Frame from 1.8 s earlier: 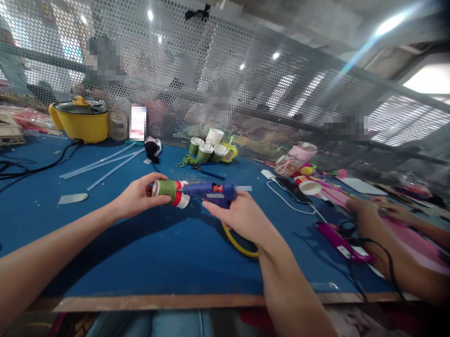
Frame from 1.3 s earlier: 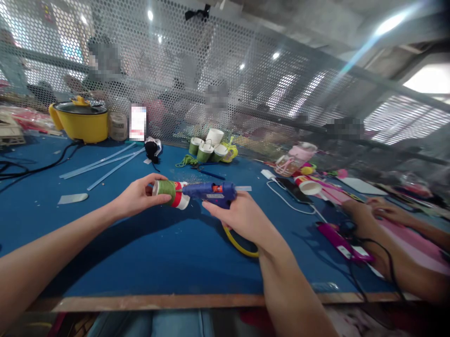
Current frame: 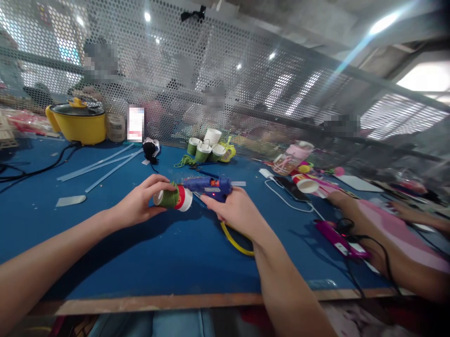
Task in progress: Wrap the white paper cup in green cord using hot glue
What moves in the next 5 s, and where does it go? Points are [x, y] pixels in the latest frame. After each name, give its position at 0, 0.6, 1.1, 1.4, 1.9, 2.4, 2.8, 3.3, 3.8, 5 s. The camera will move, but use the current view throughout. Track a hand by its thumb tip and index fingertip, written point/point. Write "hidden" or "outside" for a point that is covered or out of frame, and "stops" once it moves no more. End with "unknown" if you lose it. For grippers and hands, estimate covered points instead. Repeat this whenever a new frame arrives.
paper cup with red band and green wrapping: [174, 198] [174, 195] [179, 202] [180, 204] [184, 210] [184, 217] [186, 222] [189, 230] [192, 225] [191, 225]
blue hot glue gun: [210, 186] [219, 174] [210, 189] [208, 194] stops
working length of green cord: hidden hidden [176, 189] [171, 187] [164, 185] [175, 187] [176, 188] [176, 187] [174, 190] [172, 191]
left hand: [166, 204]/[176, 190] [167, 205]/[173, 185] [167, 207]/[179, 196] [166, 209]/[182, 202] [169, 212]/[186, 210] [178, 225]/[181, 200] [179, 232]/[182, 207] [183, 237]/[181, 220] [183, 239]/[185, 211] [177, 235]/[190, 216]
right hand: [203, 195]/[220, 213] [211, 181]/[216, 182] [210, 183]/[213, 193] [193, 179]/[196, 189] [188, 192]/[190, 196] [197, 181]/[198, 177] [196, 179]/[196, 176] [197, 176]/[197, 172] [190, 185]/[191, 181] [185, 199]/[182, 198]

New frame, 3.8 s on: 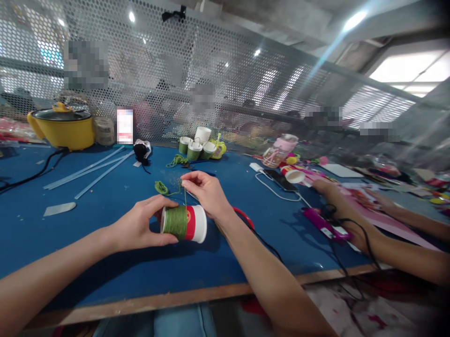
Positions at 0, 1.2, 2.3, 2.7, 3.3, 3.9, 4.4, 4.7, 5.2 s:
paper cup with red band and green wrapping: [184, 223] [184, 222] [175, 200] [171, 201] [167, 202] stops
blue hot glue gun: [196, 191] [196, 191] [196, 191] [196, 191] [204, 182] [207, 166] [199, 180] stops
working length of green cord: [165, 190] [164, 190] [162, 183] stops
left hand: [176, 237]/[178, 209] [170, 233]/[182, 213] [169, 213]/[167, 186] [166, 212]/[169, 186] [160, 213]/[168, 191] [158, 208]/[165, 189] stops
right hand: [181, 183]/[182, 180] [177, 198]/[174, 197] [178, 206]/[177, 184] [174, 216]/[174, 188] [212, 181]/[212, 184] [201, 180]/[202, 183] [195, 197]/[198, 202] [194, 197]/[193, 201] [195, 198]/[193, 201]

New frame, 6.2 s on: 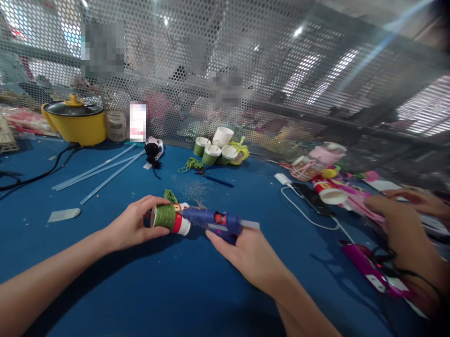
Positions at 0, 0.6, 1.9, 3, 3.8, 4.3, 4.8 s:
blue hot glue gun: [216, 222] [215, 225] [220, 218] [218, 222] [219, 222] [218, 218] [222, 203]
left hand: [168, 227]/[171, 204] [168, 227]/[170, 204] [164, 230]/[178, 218] [166, 228]/[172, 206] [166, 228]/[172, 206] [165, 230]/[176, 214] [165, 227]/[176, 210]
right hand: [211, 228]/[205, 226] [212, 232]/[208, 236] [214, 226]/[211, 232] [213, 229]/[210, 233] [213, 230]/[210, 230] [211, 225]/[210, 232] [212, 214]/[219, 216]

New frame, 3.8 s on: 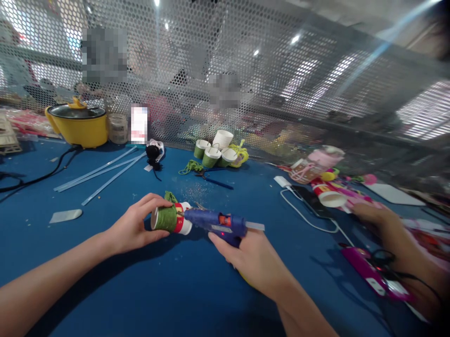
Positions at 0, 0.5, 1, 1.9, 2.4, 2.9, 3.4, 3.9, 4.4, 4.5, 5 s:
paper cup with red band and green wrapping: [172, 218] [174, 222] [175, 220] [181, 229] [183, 237] [182, 241] [184, 244] [186, 243] [186, 243] [186, 242] [178, 220]
blue hot glue gun: [219, 223] [218, 219] [222, 205] [232, 211] stops
left hand: [167, 230]/[173, 207] [165, 231]/[177, 215] [166, 228]/[176, 211] [167, 235]/[185, 228] [167, 239]/[187, 235] [175, 253]/[184, 223] [174, 259]/[186, 229] [173, 255]/[187, 233] [172, 250]/[188, 235] [173, 250]/[189, 236] [174, 236]/[174, 207]
right hand: [213, 231]/[210, 231] [212, 227]/[210, 233] [212, 215]/[219, 218] [198, 201]/[200, 210] [185, 217]/[188, 222] [193, 204]/[190, 200] [188, 206]/[184, 201] [185, 210]/[182, 208] [185, 214]/[179, 212] [185, 214]/[179, 212] [194, 202]/[186, 196]

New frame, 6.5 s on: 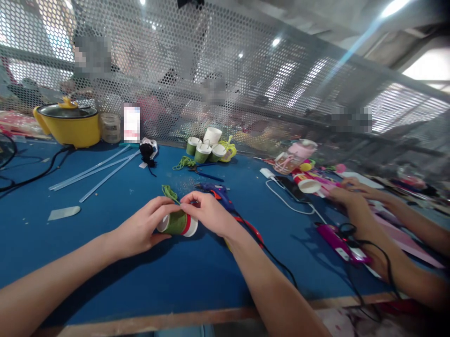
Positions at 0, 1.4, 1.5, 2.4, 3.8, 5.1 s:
paper cup with red band and green wrapping: [178, 223] [176, 211] [174, 211] [170, 211] [169, 212] [171, 216]
blue hot glue gun: [218, 194] [215, 191] [216, 189] [212, 202] [213, 209] [215, 208]
left hand: [169, 230]/[182, 209] [170, 222]/[174, 199] [170, 221]/[174, 197] [168, 218]/[172, 198] [167, 218]/[172, 200] [164, 223]/[175, 204]
right hand: [181, 205]/[182, 207] [215, 196]/[218, 193] [219, 196]/[219, 190] [205, 211]/[202, 212] [206, 220]/[209, 229] [209, 218]/[208, 223]

